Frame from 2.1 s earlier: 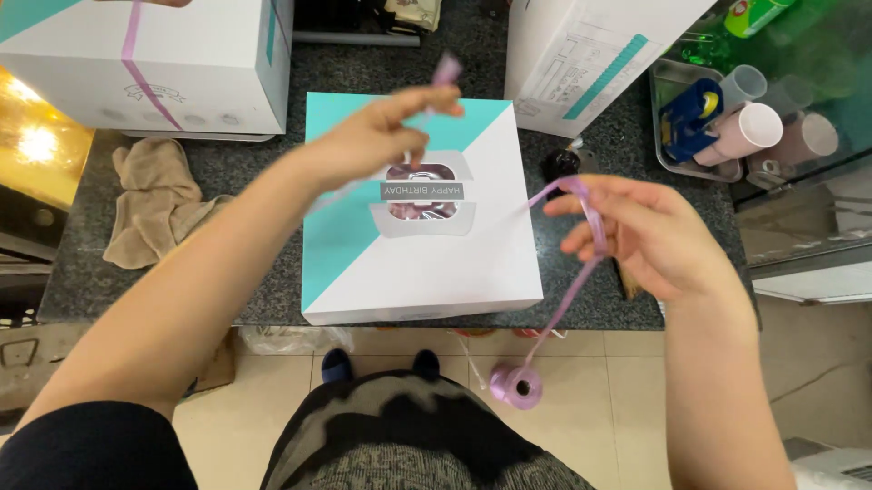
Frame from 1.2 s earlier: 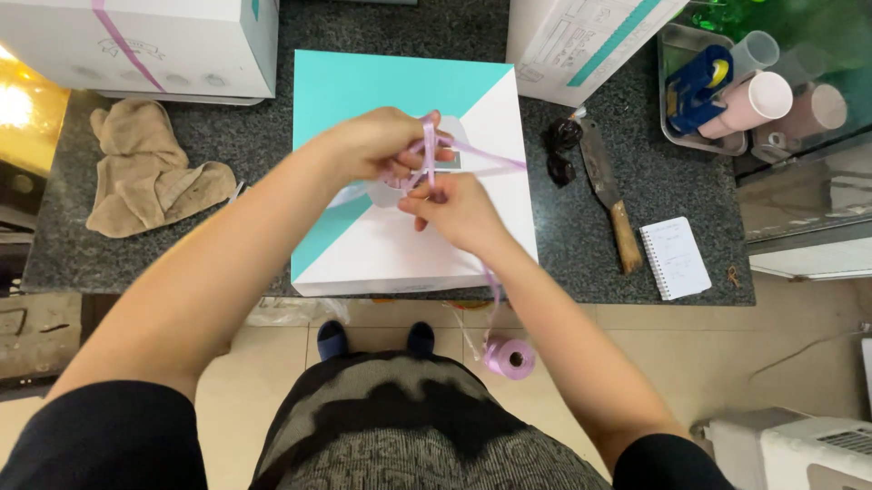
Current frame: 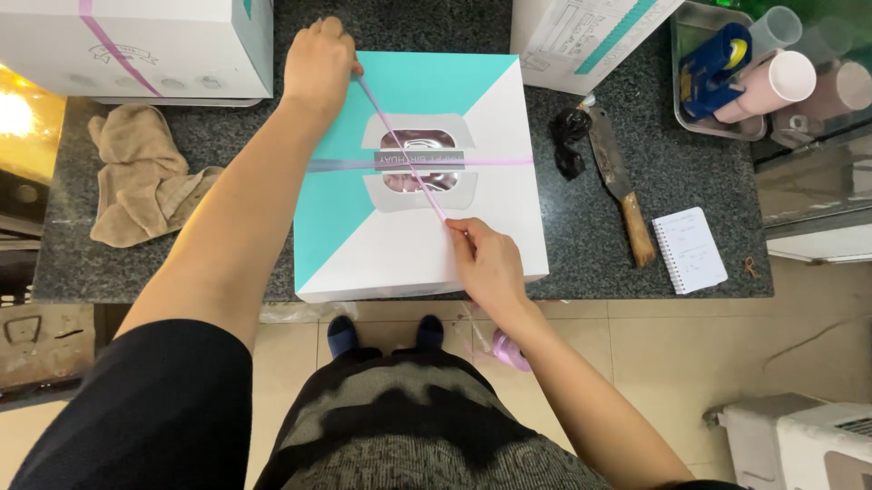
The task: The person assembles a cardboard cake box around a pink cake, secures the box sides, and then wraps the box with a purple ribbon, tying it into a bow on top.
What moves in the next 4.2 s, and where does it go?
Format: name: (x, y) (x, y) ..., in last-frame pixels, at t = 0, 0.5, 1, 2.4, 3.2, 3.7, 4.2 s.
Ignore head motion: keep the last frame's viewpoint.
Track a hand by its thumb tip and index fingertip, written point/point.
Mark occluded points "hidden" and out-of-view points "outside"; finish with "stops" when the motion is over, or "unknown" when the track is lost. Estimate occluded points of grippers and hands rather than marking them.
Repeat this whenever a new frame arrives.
purple ribbon: (409, 162) (415, 157) (412, 160) (427, 139) (438, 141) (412, 147) (411, 141)
left hand: (357, 64)/(345, 57) (366, 96)/(385, 98) (405, 145)/(401, 77) (413, 105)/(409, 97) (433, 155)/(432, 154) (430, 95)/(429, 90) (415, 96)/(412, 96)
right hand: (457, 232)/(452, 223) (433, 216)/(438, 195) (398, 198)/(414, 183) (414, 175)/(414, 171) (459, 134)/(467, 136) (402, 172)/(401, 170) (404, 165)/(401, 183)

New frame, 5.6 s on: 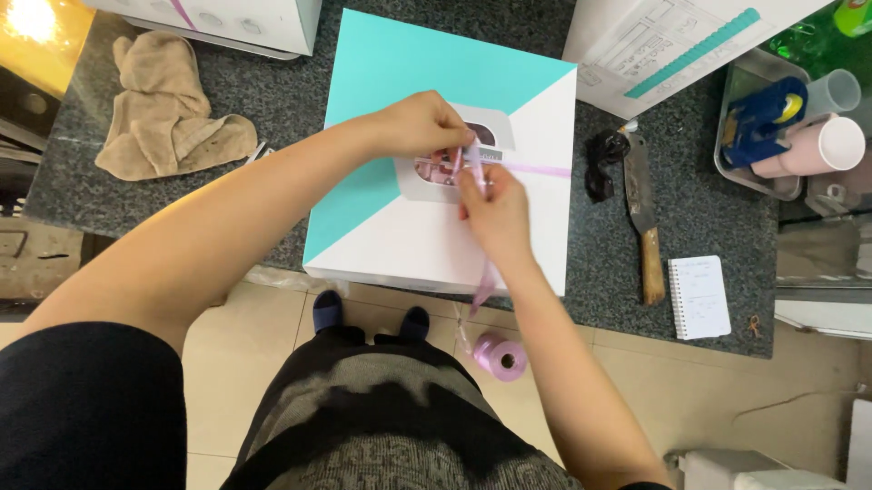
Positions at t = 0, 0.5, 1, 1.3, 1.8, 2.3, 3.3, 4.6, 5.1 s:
purple ribbon: (470, 163) (466, 154) (442, 162) (447, 155) (443, 175) (445, 168) (455, 169) (541, 343) (480, 242)
left hand: (469, 142)/(464, 153) (441, 137)/(453, 136) (409, 73)/(399, 65) (454, 50)/(459, 77) (477, 84)/(475, 84) (477, 67)/(477, 67) unknown
right hand: (463, 174)/(464, 182) (482, 185)/(469, 186) (476, 229)/(472, 233) (472, 203)/(459, 207) (437, 218)/(426, 230) (438, 219)/(427, 235) (473, 331)/(470, 325) outside (519, 5)/outside

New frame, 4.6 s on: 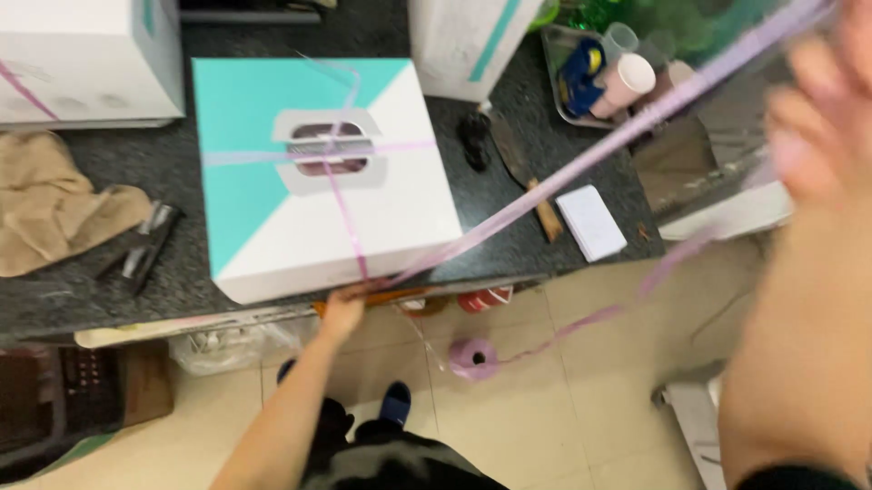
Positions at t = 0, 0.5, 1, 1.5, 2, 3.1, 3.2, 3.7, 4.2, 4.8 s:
purple ribbon: (409, 272) (342, 215) (387, 168) (385, 211) (389, 239) (350, 238) (345, 238) (313, 229) (328, 185) (300, 146)
wooden-handled knife: (522, 174) (522, 174) (522, 174) (530, 172) (513, 312) (572, 248) (590, 249) (582, 221) (519, 160) (529, 177)
left hand: (362, 297)/(382, 283) (304, 335)/(333, 311) (386, 113)/(393, 111) (542, 191)/(538, 187) (609, 163)/(602, 158) (569, 282)/(556, 245) (557, 272)/(558, 273) (545, 326)/(497, 270) (349, 213)/(352, 202) (304, 211)/(299, 161)
right hand: (862, 69)/(869, 97) (306, 18)/(305, 10) (411, 107)/(404, 97) (538, 218)/(554, 192) (559, 381)/(546, 368) (646, 339)/(630, 322) (654, 342)/(634, 330) (608, 269)/(601, 267) (523, 182)/(528, 171) (325, 204)/(325, 158)

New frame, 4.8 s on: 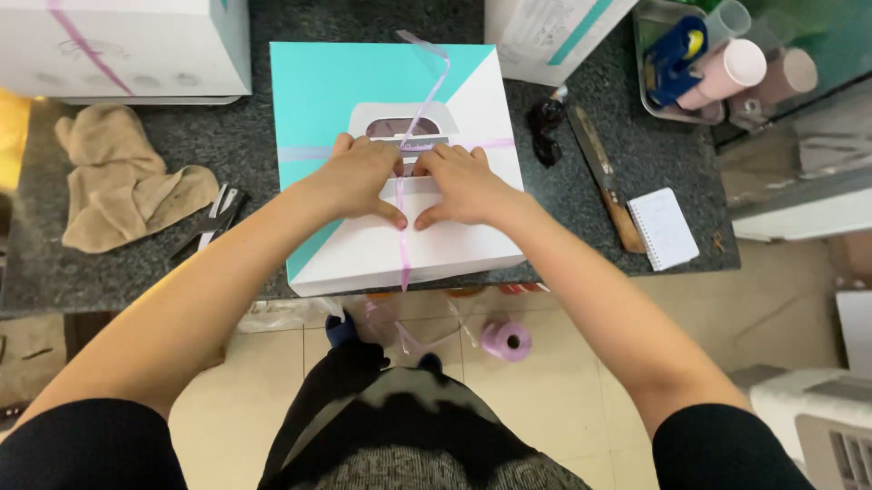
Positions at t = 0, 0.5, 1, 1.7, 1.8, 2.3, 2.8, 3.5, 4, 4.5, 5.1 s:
teal and white cake box: (399, 163) (399, 174) (407, 170) (407, 170) (407, 170) (407, 170) (407, 170) (407, 170) (407, 170) (408, 158) (431, 187)
purple ribbon: (403, 157) (403, 157) (381, 157) (384, 167) (386, 175) (487, 289) (460, 293) (426, 312) (418, 298) (384, 190) (391, 185)
left hand: (400, 232)/(396, 176) (383, 170)/(375, 129) (361, 160)/(355, 173) (63, 82)/(52, 69) (127, 109)/(66, 73) (441, 293)/(478, 274) (479, 330)/(480, 319) (434, 324)/(435, 299) (423, 305)/(432, 295) (450, 284)/(455, 275) (431, 299)/(426, 288)
right hand: (421, 225)/(422, 174) (448, 169)/(456, 141) (419, 181)/(420, 176) (378, 204)/(382, 198) (385, 221)/(390, 222) (726, 430)/(717, 417) outside (504, 343)/(497, 335) (540, 191)/(543, 171) (470, 112)/(467, 91) (534, 181)/(505, 134)

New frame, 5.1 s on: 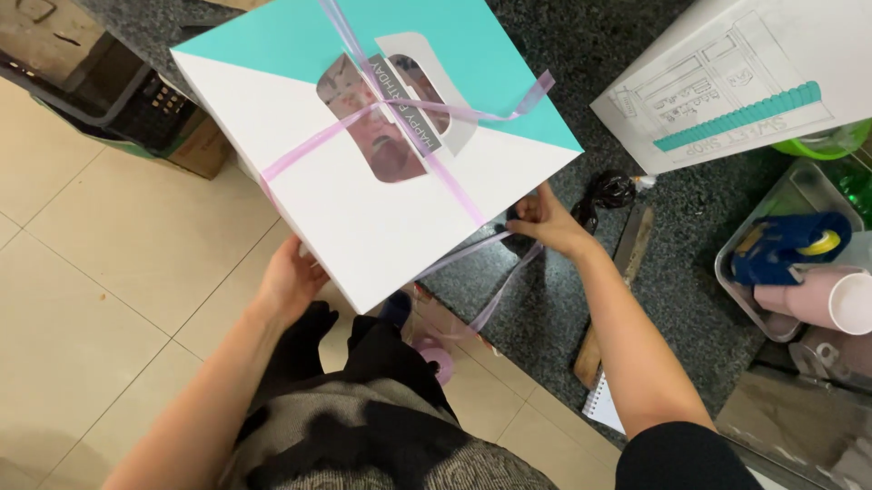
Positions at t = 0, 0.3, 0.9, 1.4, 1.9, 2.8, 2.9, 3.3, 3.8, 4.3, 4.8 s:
teal and white cake box: (381, 129) (381, 123) (382, 130) (395, 123) (383, 77) stops
purple ribbon: (375, 109) (383, 97) (368, 120) (383, 115) (367, 87) (430, 40) (426, 26) (385, 29) (390, 31) (326, 44) (366, 49)
left hand: (302, 234)/(321, 226) (290, 231)/(320, 228) (295, 214)/(306, 217) (266, 197)/(292, 200) (273, 214)/(266, 237) (415, 44)/(418, 36) (409, 40)/(412, 32) (361, 36)/(356, 13) (374, 29)/(381, 41) (203, 92)/(228, 112) (349, 59)/(349, 49)
right hand: (509, 228)/(527, 163) (512, 233)/(524, 179) (534, 146)/(533, 137) (516, 8)/outside outside outside outside (397, 58)/(395, 70) (417, 25)/(409, 59) (361, 71)/(373, 60) (379, 71)/(380, 73)

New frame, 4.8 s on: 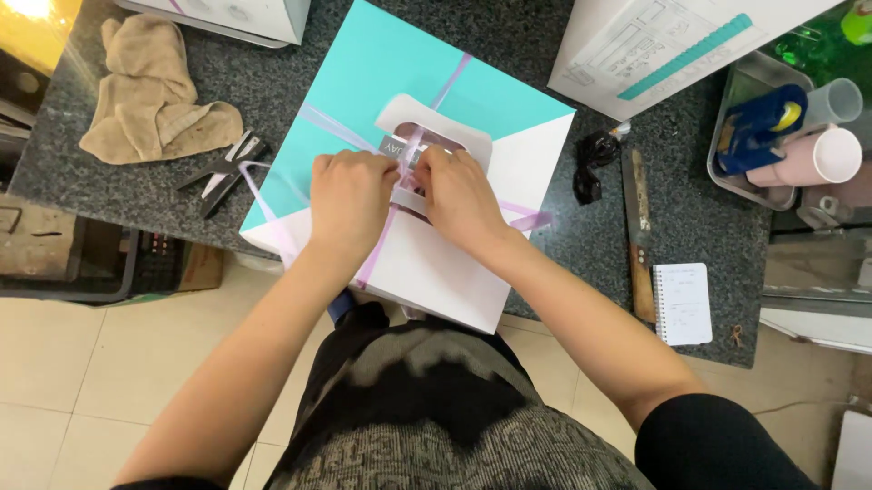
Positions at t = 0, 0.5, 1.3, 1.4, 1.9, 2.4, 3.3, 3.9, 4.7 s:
purple ribbon: (407, 166) (418, 177) (407, 177) (406, 178) (409, 170) (412, 174) (418, 172) (418, 173) (426, 171)
left hand: (401, 181)/(394, 173) (405, 190)/(403, 184) (382, 172)/(392, 152) (384, 174)/(390, 166) (386, 186)/(397, 178) (405, 177)/(391, 170) (413, 180)/(404, 179) (409, 184)/(406, 184) (422, 192)/(416, 178)
right hand: (425, 177)/(426, 178) (441, 170)/(436, 164) (419, 192)/(422, 183) (419, 189)/(426, 174) (425, 180)/(429, 176) (426, 179)/(428, 178) (432, 191)/(430, 185) (420, 182)/(421, 185) (438, 164)/(424, 178)

